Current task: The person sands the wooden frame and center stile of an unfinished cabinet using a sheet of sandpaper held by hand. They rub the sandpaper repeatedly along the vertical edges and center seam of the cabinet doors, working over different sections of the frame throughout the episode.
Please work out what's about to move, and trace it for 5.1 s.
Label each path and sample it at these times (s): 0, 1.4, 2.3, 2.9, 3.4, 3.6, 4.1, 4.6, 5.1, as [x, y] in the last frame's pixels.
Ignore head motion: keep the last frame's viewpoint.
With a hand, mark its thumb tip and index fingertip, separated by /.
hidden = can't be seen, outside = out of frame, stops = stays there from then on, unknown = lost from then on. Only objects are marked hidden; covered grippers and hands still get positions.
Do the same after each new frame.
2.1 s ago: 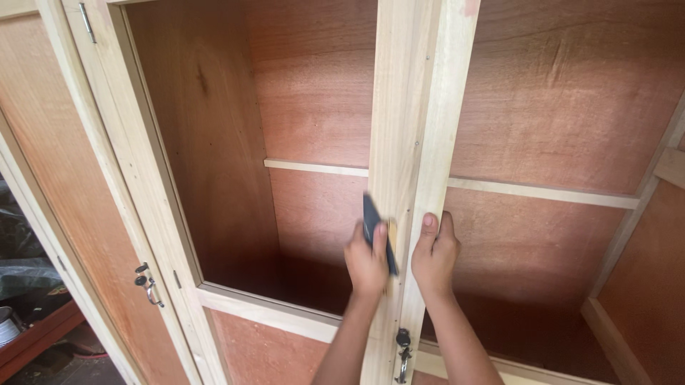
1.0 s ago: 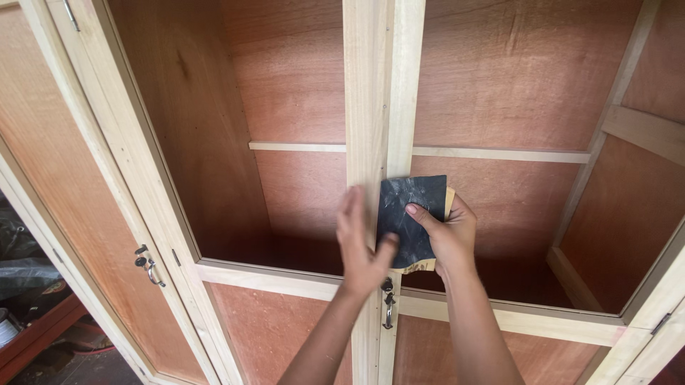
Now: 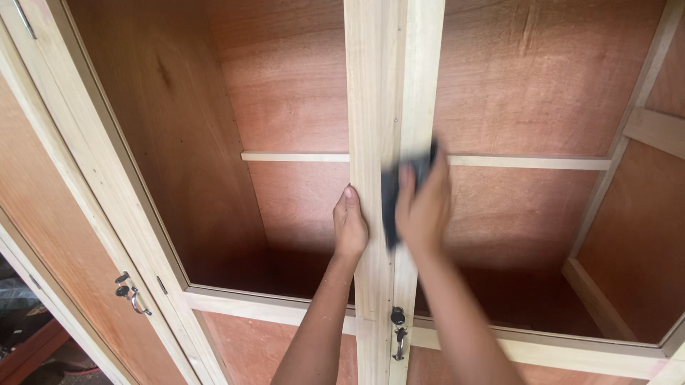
dark gray folded sandpaper: [405, 196] [404, 268] [445, 295] outside outside outside outside outside outside
left hand: [348, 168]/[374, 169] [356, 176]/[376, 189] [404, 233]/[390, 221] outside outside outside outside outside outside
right hand: [400, 137]/[442, 103] [411, 210]/[424, 184] [457, 273]/[475, 258] outside outside outside outside outside outside

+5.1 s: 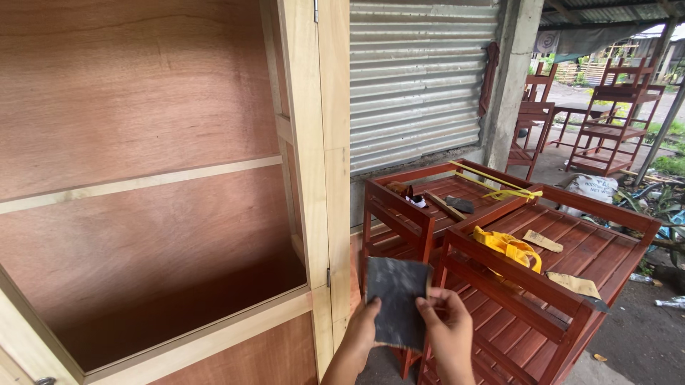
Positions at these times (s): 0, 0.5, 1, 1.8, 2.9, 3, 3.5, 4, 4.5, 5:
dark gray folded sandpaper: [397, 303] [390, 301] [404, 279] [406, 293] [399, 294] [388, 281] [391, 242] [344, 197] [346, 185] [343, 138]
left hand: [373, 301]/[375, 301] [379, 302]/[379, 291] [398, 301]/[401, 276] [390, 296]/[385, 276] [367, 280]/[370, 290] [357, 274]/[358, 282] [366, 273]/[363, 263] [310, 174]/[298, 166] [306, 186]/[309, 178] [307, 186]/[309, 182]
right hand: [416, 301]/[421, 294] [412, 309]/[416, 295] [395, 305]/[415, 274] [430, 289]/[400, 279] [432, 280]/[410, 278] [430, 280]/[420, 276] [397, 237]/[391, 234] [329, 174]/[366, 158] [328, 176]/[367, 154] [327, 145]/[371, 127]

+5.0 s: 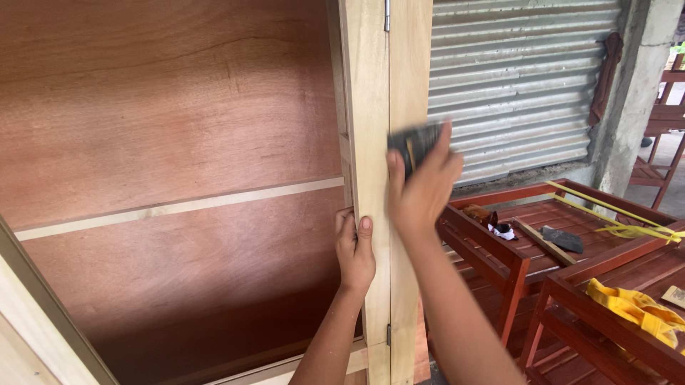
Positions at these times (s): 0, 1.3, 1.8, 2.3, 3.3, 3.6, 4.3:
dark gray folded sandpaper: [415, 158] [419, 150] [409, 234] [407, 121] [412, 163] [415, 210] [416, 224]
left hand: [366, 218]/[369, 211] [366, 217]/[369, 232] [352, 216]/[373, 209] [355, 217]/[369, 229] [354, 222]/[367, 235] [353, 222]/[366, 233] [369, 222]/[370, 229]
right hand: [394, 168]/[454, 144] [421, 125]/[444, 90] [395, 221]/[437, 186] [388, 117]/[443, 81] [396, 162]/[445, 129] [400, 196]/[444, 164] [406, 220]/[443, 192]

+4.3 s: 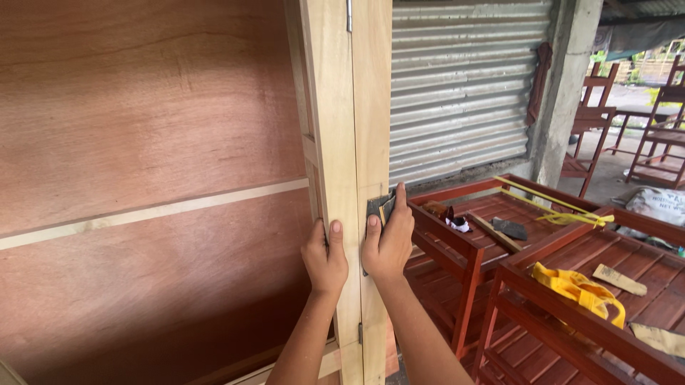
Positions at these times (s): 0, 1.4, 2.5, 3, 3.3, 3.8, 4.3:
dark gray folded sandpaper: [381, 221] [382, 168] [376, 242] [377, 165] [379, 240] [416, 301] [496, 371]
left hand: [336, 222]/[337, 228] [348, 219]/[354, 221] [341, 220]/[330, 218] [322, 218]/[338, 211] [337, 221]/[323, 212] [357, 248]/[322, 245] [476, 333]/[475, 351]
right hand: [372, 219]/[404, 190] [386, 160]/[411, 134] [381, 212]/[399, 186] [382, 151]/[402, 127] [383, 216]/[397, 191] [416, 287]/[446, 262] [516, 351]/[509, 340]

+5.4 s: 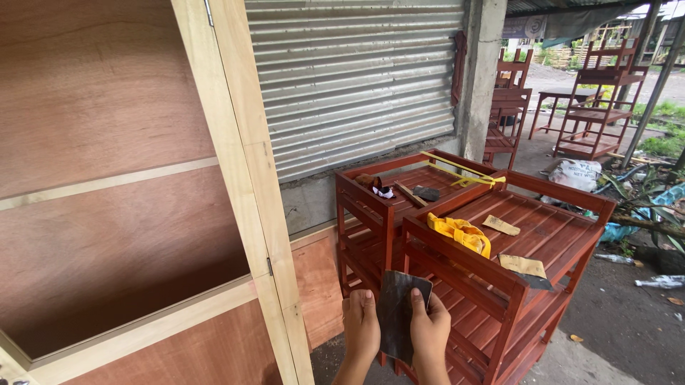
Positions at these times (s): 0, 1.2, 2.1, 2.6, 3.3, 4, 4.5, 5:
dark gray folded sandpaper: [401, 313] [379, 304] [324, 311] [305, 280] [367, 269] [379, 267] [317, 258] [209, 187]
left hand: [368, 291]/[371, 301] [377, 293]/[377, 308] [333, 302]/[328, 287] [319, 276]/[293, 253] [383, 266]/[367, 258] [388, 257]/[359, 250] [335, 253]/[305, 236] [236, 182]/[172, 171]
right hand: [417, 291]/[409, 295] [390, 284]/[384, 287] [355, 288]/[346, 285] [346, 272]/[338, 269] [394, 261]/[383, 260] [404, 257]/[394, 253] [358, 243]/[350, 237] [279, 188]/[289, 173]

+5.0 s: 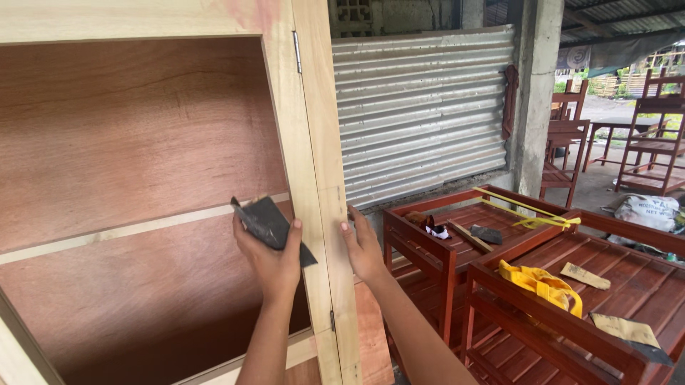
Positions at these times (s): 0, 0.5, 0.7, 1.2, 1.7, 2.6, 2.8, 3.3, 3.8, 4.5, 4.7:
dark gray folded sandpaper: [272, 229] [306, 200] [307, 221] [320, 303] [308, 247] [309, 247] [310, 247] [311, 268] [311, 268] [295, 154] [305, 182]
left hand: [299, 224]/[236, 212] [308, 197]/[293, 197] [307, 217]/[300, 220] [320, 296]/[311, 291] [311, 235]/[301, 237] [311, 236]/[302, 242] [311, 236]/[302, 242] [312, 257]/[302, 261] [312, 258]/[302, 264] [297, 97]/[290, 120] [312, 136]/[288, 150]
right hand: [339, 229]/[348, 213] [347, 222]/[343, 210] [353, 225]/[342, 219] stops

